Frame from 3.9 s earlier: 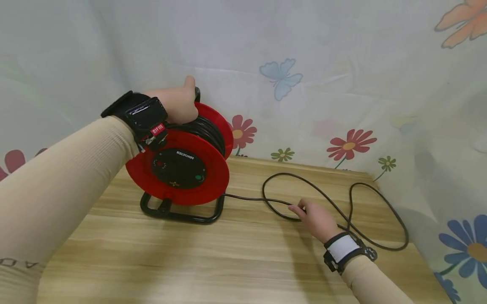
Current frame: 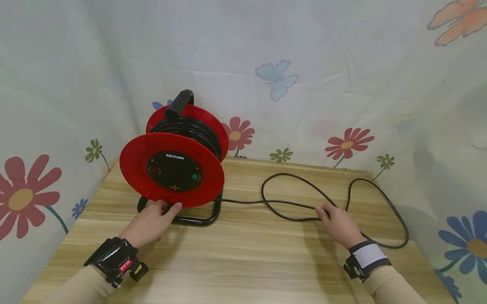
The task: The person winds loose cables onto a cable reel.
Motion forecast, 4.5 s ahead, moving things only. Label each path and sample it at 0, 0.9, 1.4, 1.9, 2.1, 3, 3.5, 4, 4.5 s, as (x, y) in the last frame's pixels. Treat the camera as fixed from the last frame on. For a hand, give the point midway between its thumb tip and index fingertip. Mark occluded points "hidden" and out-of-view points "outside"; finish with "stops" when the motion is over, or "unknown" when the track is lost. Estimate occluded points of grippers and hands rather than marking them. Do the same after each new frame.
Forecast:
black power cable with plug: (312, 207) (311, 209) (313, 211) (313, 213) (314, 214) (306, 214) (299, 215) (298, 214) (310, 214)
left hand: (183, 208) (185, 210) (184, 213) (183, 214) (180, 214) (166, 207) (158, 202) stops
right hand: (319, 211) (319, 212) (319, 214) (320, 216) (320, 216) (311, 218) (305, 218) (304, 217) (319, 218)

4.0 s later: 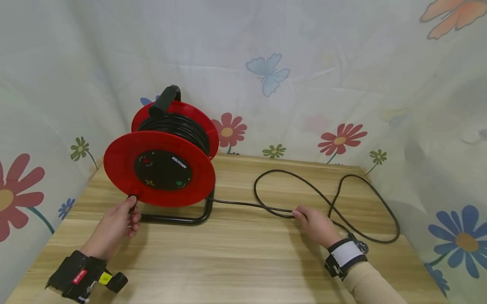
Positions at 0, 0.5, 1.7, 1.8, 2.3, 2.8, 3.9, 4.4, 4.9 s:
black power cable with plug: (291, 211) (302, 211) (297, 215) (295, 215) (287, 215) (278, 212) (300, 208) (301, 206) (292, 207)
left hand: (144, 202) (143, 203) (131, 193) (129, 192) (124, 184) (121, 176) (126, 163) (126, 160) (121, 161)
right hand: (296, 214) (311, 215) (305, 219) (303, 219) (295, 219) (286, 216) (272, 215) (272, 216) (303, 215)

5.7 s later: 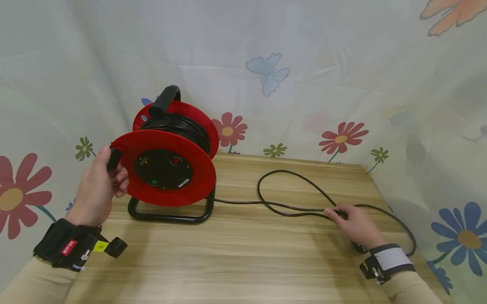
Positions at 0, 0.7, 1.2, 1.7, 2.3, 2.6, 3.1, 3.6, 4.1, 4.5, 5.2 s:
red cable reel: (166, 155) (167, 156) (166, 156) (167, 156) (168, 155) (173, 155) (179, 152) (164, 142) (163, 145) (162, 148) (162, 151)
black power cable with plug: (321, 210) (308, 212) (304, 213) (299, 213) (295, 213) (292, 213) (289, 213) (287, 212) (280, 211) (279, 210) (275, 210)
left hand: (126, 159) (141, 154) (149, 153) (162, 150) (168, 151) (172, 152) (177, 154) (181, 156) (191, 160) (193, 161) (199, 164)
right hand: (329, 212) (317, 215) (313, 216) (309, 216) (304, 216) (302, 216) (301, 216) (298, 215) (291, 214) (289, 214) (285, 214)

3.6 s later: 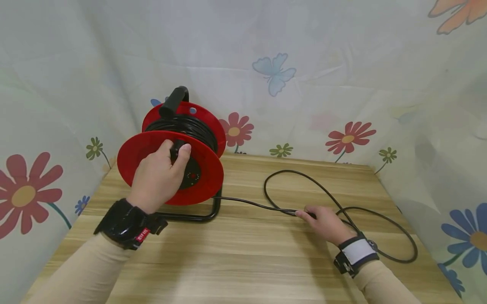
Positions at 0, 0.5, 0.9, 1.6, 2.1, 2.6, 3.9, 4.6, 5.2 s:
red cable reel: (174, 142) (172, 144) (171, 147) (171, 151) stops
black power cable with plug: (294, 212) (287, 211) (286, 210) (281, 210) (275, 209) (267, 206) (327, 207) stops
left hand: (189, 155) (199, 160) (201, 161) (207, 163) (215, 172) (219, 180) (222, 183) (222, 192) (221, 196)
right hand: (304, 215) (297, 214) (296, 214) (291, 213) (284, 213) (277, 211) (374, 217) (363, 216) (358, 217)

